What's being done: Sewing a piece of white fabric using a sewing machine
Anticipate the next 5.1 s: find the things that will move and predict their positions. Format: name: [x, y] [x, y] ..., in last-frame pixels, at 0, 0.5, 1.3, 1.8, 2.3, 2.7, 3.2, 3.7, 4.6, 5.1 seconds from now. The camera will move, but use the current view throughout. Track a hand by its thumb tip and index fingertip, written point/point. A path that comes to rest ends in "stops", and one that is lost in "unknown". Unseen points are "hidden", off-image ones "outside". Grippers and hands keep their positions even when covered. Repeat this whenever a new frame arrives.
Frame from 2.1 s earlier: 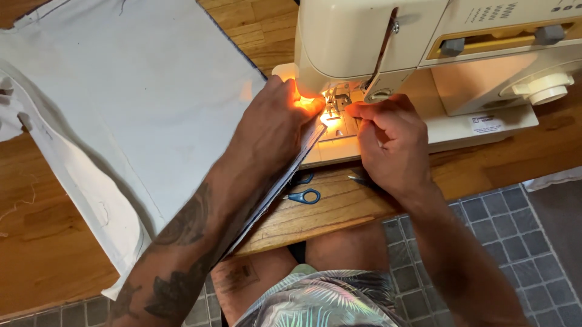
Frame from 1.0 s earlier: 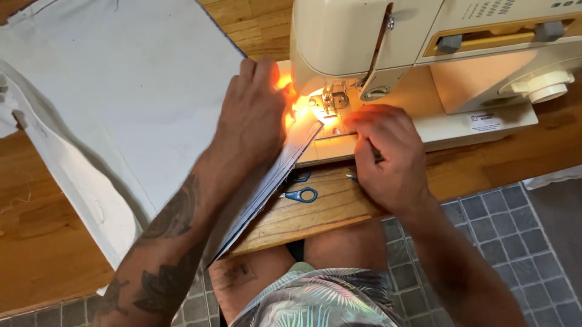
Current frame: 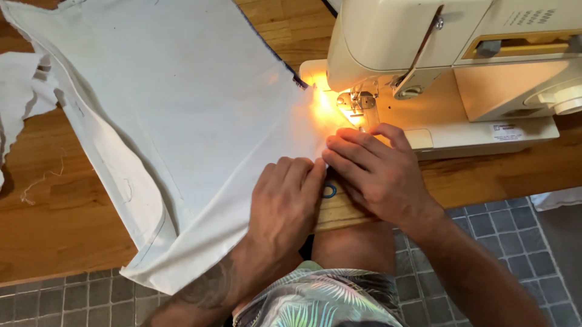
white fabric piece with blue edge: [186, 136] [184, 136] [203, 123] [170, 151] [174, 185] [175, 181] [185, 168] [177, 170] [169, 182] [173, 182]
left hand: [316, 177]/[322, 163] [283, 127]/[266, 145] [151, 87]/[98, 70] unknown
right hand: [329, 169]/[325, 155] [335, 164]/[328, 153] [333, 158]/[321, 150] [331, 159]/[325, 149] [330, 157]/[322, 144] [330, 159]/[327, 144] [320, 245]/[331, 231] [331, 280]/[324, 266] [329, 274]/[321, 254] [333, 244]/[341, 251]

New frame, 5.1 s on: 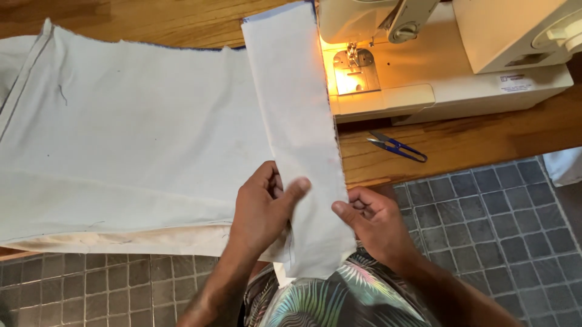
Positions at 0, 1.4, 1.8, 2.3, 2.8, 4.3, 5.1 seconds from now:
white fabric piece with blue edge: [173, 145] [173, 141] [143, 129] [144, 124] [147, 131] [193, 132] [200, 138]
left hand: [304, 183]/[288, 190] [291, 56]/[247, 17] [317, 52]/[312, 47] [321, 61]/[317, 59] [324, 64]/[297, 66] [333, 63]/[311, 62] [339, 97]/[332, 85]
right hand: [336, 207]/[344, 214] [334, 157]/[334, 166] [336, 169]/[340, 180] [332, 148]/[334, 156] [336, 145]/[339, 153] [358, 121]/[351, 88] [356, 127]/[348, 74]

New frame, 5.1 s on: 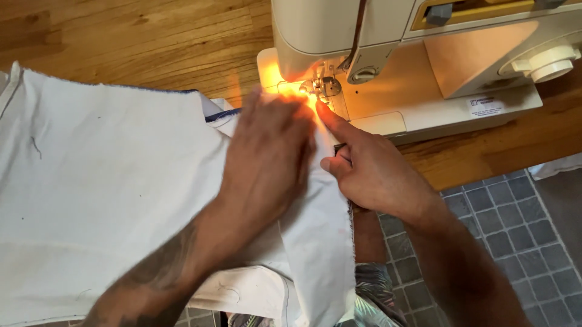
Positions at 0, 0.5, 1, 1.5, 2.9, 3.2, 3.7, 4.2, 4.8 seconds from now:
white fabric piece with blue edge: [159, 191] [164, 188] [166, 183] [162, 194] [173, 193] [174, 195] [174, 195] [168, 196] [168, 197]
left hand: [307, 136]/[300, 124] [306, 144]/[315, 106] [318, 145]/[315, 100] [316, 145]/[314, 101] [295, 293]/[289, 299] [299, 297]/[295, 301] [300, 301]/[286, 312] [307, 284]/[297, 281] [294, 271]/[289, 275]
right hand: [328, 164]/[318, 107] [330, 156]/[327, 109] [333, 243]/[346, 253] [326, 305]/[329, 301] [321, 305]/[315, 283] [316, 291]/[315, 277] [317, 288]/[315, 275] [326, 282]/[319, 274] [335, 278]/[352, 285]

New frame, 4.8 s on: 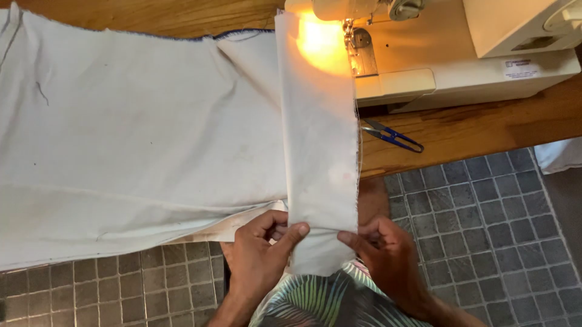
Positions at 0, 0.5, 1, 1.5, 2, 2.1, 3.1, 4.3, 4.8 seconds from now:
left hand: [305, 224]/[299, 228] [305, 209]/[304, 211] [312, 218]/[291, 218] [309, 225]/[283, 219] [350, 99]/[332, 42] [353, 99]/[332, 38] [356, 95]/[333, 42] [353, 101]/[332, 42] [317, 262]/[293, 255]
right hand: [344, 236]/[360, 243] [338, 252]/[347, 254] [337, 249]/[342, 238] [340, 246]/[343, 251] [338, 252]/[351, 253] [336, 256]/[357, 258] [331, 273]/[344, 288] [332, 254]/[345, 255] [338, 256]/[343, 254]

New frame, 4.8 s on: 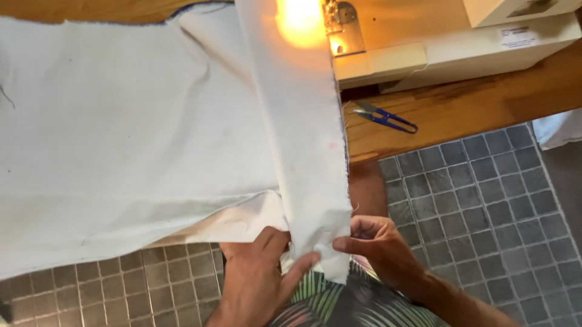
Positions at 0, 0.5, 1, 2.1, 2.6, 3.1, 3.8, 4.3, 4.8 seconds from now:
white fabric piece with blue edge: [164, 134] [164, 135] [155, 146] [159, 138] [161, 137] [164, 134] [171, 134] [174, 125] [172, 116]
left hand: [314, 251]/[289, 245] [303, 250]/[277, 237] [323, 75]/[319, 33] [336, 44]/[304, 17] [334, 75]/[320, 38] [335, 80]/[329, 31] [342, 70]/[338, 29] [347, 58]/[343, 23] [346, 56]/[340, 35]
right hand: [335, 244]/[341, 241] [332, 252]/[340, 245] [332, 267]/[336, 257] [329, 282]/[326, 270] [330, 282]/[325, 269] [331, 279]/[328, 269] [342, 275]/[345, 269] [340, 260]/[335, 255] [404, 35]/[404, 28]

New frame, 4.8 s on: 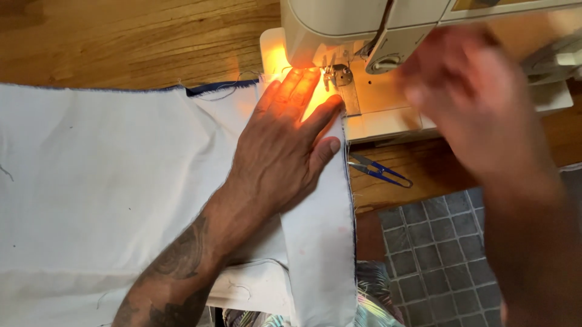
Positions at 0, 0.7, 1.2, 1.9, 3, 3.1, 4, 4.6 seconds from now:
left hand: [342, 137]/[337, 106] [336, 131]/[333, 103] [339, 129]/[335, 99] [341, 139]/[328, 105] [340, 141]/[315, 105] [339, 140]/[317, 97] [338, 133]/[315, 71] [336, 120]/[312, 64]
right hand: [400, 108]/[400, 98] [370, 61]/[374, 31] [382, 61]/[387, 39] [333, 276]/[358, 286] [339, 281]/[359, 296] [339, 280]/[360, 295] [344, 277]/[351, 284] [344, 269]/[352, 278]

